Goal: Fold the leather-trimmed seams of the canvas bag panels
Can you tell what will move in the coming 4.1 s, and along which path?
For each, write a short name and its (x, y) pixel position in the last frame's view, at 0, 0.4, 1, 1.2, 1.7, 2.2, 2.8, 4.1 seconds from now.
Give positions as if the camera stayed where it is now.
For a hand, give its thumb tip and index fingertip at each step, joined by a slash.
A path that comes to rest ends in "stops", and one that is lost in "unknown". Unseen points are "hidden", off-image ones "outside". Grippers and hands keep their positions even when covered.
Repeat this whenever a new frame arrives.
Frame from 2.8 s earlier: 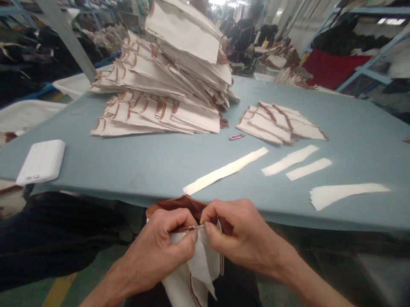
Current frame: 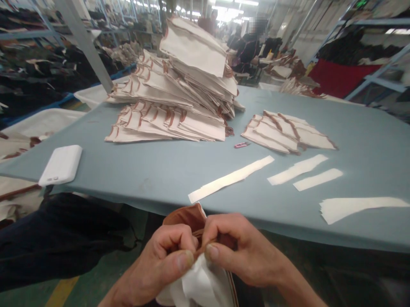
cream canvas bag with brown leather trim: (197, 266) (193, 255) (213, 270) (228, 277) (231, 273) (233, 286) (213, 297) (202, 243)
left hand: (192, 254)/(174, 266) (186, 263)/(175, 273) (174, 246)/(163, 261) (202, 250)/(219, 245) (219, 249)/(226, 259) (218, 262)/(217, 270) (211, 262)/(197, 274) (193, 217)/(191, 228)
right hand: (201, 255)/(211, 262) (212, 260)/(214, 275) (239, 252)/(252, 264) (237, 260)/(258, 271) (236, 247)/(249, 258) (235, 258)/(244, 266) (213, 265)/(224, 265) (212, 219)/(207, 215)

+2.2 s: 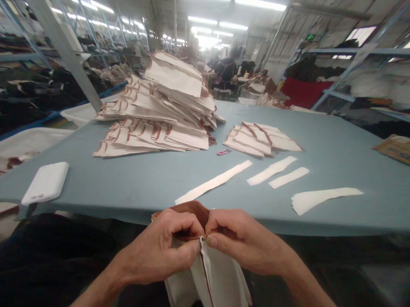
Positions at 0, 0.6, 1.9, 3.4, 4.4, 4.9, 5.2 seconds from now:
cream canvas bag with brown leather trim: (204, 263) (186, 270) (182, 235) (195, 240) (191, 244) (196, 247) (195, 245)
left hand: (193, 246)/(193, 253) (185, 242)/(175, 257) (175, 215)/(173, 224) (177, 232)/(186, 232) (174, 233)/(185, 240) (180, 228)/(190, 236) (179, 226)/(185, 238)
right hand: (205, 240)/(214, 247) (186, 244)/(196, 247) (192, 215)/(187, 212) (196, 230)/(197, 231) (199, 233)/(200, 236) (199, 234)/(202, 236) (198, 229)/(202, 233)

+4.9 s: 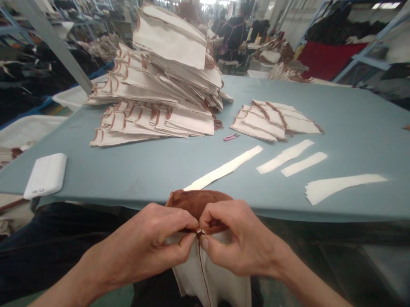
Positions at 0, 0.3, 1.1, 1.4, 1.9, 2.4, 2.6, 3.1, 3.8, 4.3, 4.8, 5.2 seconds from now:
cream canvas bag with brown leather trim: (205, 254) (203, 251) (197, 254) (197, 258) (199, 263) (187, 261) (186, 255) (209, 249) (201, 249) (199, 251) (206, 249) (204, 248)
left hand: (186, 232)/(198, 240) (185, 229)/(192, 242) (180, 234)/(187, 247) (178, 237)/(189, 248) (176, 237)/(187, 247) (167, 239)/(179, 246) (168, 231)/(174, 243) (181, 230)/(197, 236) (190, 233)/(181, 251) (197, 229)/(176, 245) (179, 232)/(159, 253) (186, 226)/(200, 224)
right hand: (208, 239)/(212, 242) (206, 232)/(212, 238) (198, 236)/(208, 240) (193, 244)/(206, 243) (191, 241)/(204, 239) (188, 240)/(192, 246) (190, 234)/(193, 239) (206, 235)/(211, 236) (209, 237)/(209, 244) (203, 236)/(209, 238) (232, 220)/(235, 223) (217, 241)/(238, 247)

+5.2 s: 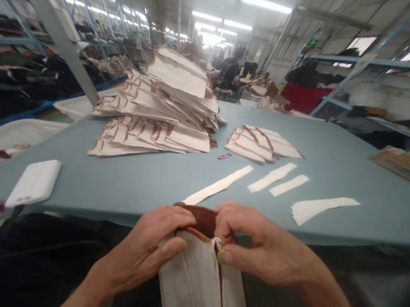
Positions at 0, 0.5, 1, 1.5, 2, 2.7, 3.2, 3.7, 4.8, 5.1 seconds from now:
cream canvas bag with brown leather trim: (200, 258) (196, 264) (205, 262) (201, 269) (196, 269) (194, 272) (188, 261) (193, 251) (188, 261) (188, 260)
left hand: (183, 238)/(196, 236) (190, 238)/(196, 253) (198, 242)/(196, 264) (195, 254)/(196, 271) (187, 252)/(192, 270) (184, 238)/(189, 253) (181, 240)/(186, 255) (183, 243)/(192, 256) (185, 246)/(180, 264) (186, 242)/(175, 265)
right hand: (212, 250)/(230, 256) (208, 245)/(219, 253) (209, 245)/(227, 248) (208, 252)/(223, 258) (204, 251)/(210, 257) (201, 242)/(204, 246) (198, 249)/(204, 249) (193, 228)/(210, 250) (207, 250)/(200, 260) (197, 258)/(200, 266)

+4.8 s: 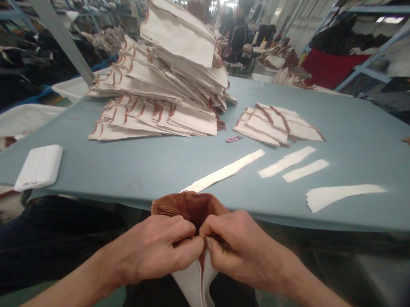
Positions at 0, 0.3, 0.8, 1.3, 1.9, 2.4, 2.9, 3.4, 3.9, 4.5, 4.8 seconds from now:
cream canvas bag with brown leather trim: (194, 252) (194, 252) (193, 259) (194, 259) (197, 253) (199, 250) (189, 254) (192, 247) (170, 240) (152, 235) (157, 234)
left hand: (190, 237)/(186, 253) (191, 233)/(180, 257) (188, 249)/(188, 261) (196, 241)/(186, 257) (189, 266)/(178, 299) (196, 262)/(176, 276) (179, 229)/(169, 258) (184, 252)/(176, 274) unknown
right hand: (215, 241)/(207, 252) (203, 250)/(207, 259) (215, 245)/(211, 263) (213, 243)/(207, 256) (228, 258)/(237, 273) (225, 215)/(238, 233) (207, 200)/(221, 217) (211, 212)/(226, 232) (190, 202)/(190, 201) (198, 189)/(199, 189) (199, 188)/(200, 189)

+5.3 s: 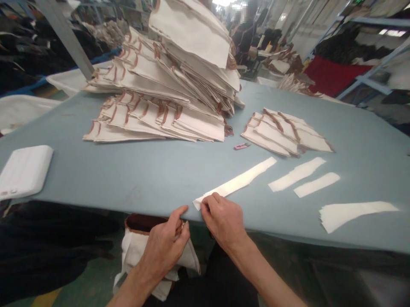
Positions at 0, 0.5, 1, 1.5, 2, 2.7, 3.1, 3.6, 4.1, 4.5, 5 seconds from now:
cream canvas bag with brown leather trim: (155, 254) (165, 255) (165, 256) (164, 256) (166, 258) (164, 259) (169, 255) (167, 244) (167, 243) (169, 260) (188, 286)
long white fabric strip: (236, 183) (237, 184) (238, 184) (237, 184) (237, 186) (237, 186) (236, 186) (241, 177) (350, 110) (271, 148) (232, 258)
left hand: (184, 222)/(188, 209) (195, 225)/(200, 213) (189, 223)/(193, 213) (189, 223)/(192, 212) (190, 221)/(194, 207) (189, 221)/(193, 209) (194, 222)/(201, 208) (196, 220)/(199, 207) (198, 217)/(200, 207) (220, 242)/(223, 231) (196, 248)/(205, 225)
right hand: (207, 202)/(206, 209) (208, 204)/(206, 211) (202, 207)/(202, 210) (206, 205)/(204, 211) (202, 209)/(205, 213) (206, 204)/(209, 214) (245, 180)/(244, 191) (293, 143)/(298, 143) (360, 100)/(339, 109) (281, 132)/(263, 152) (269, 248)/(255, 249)

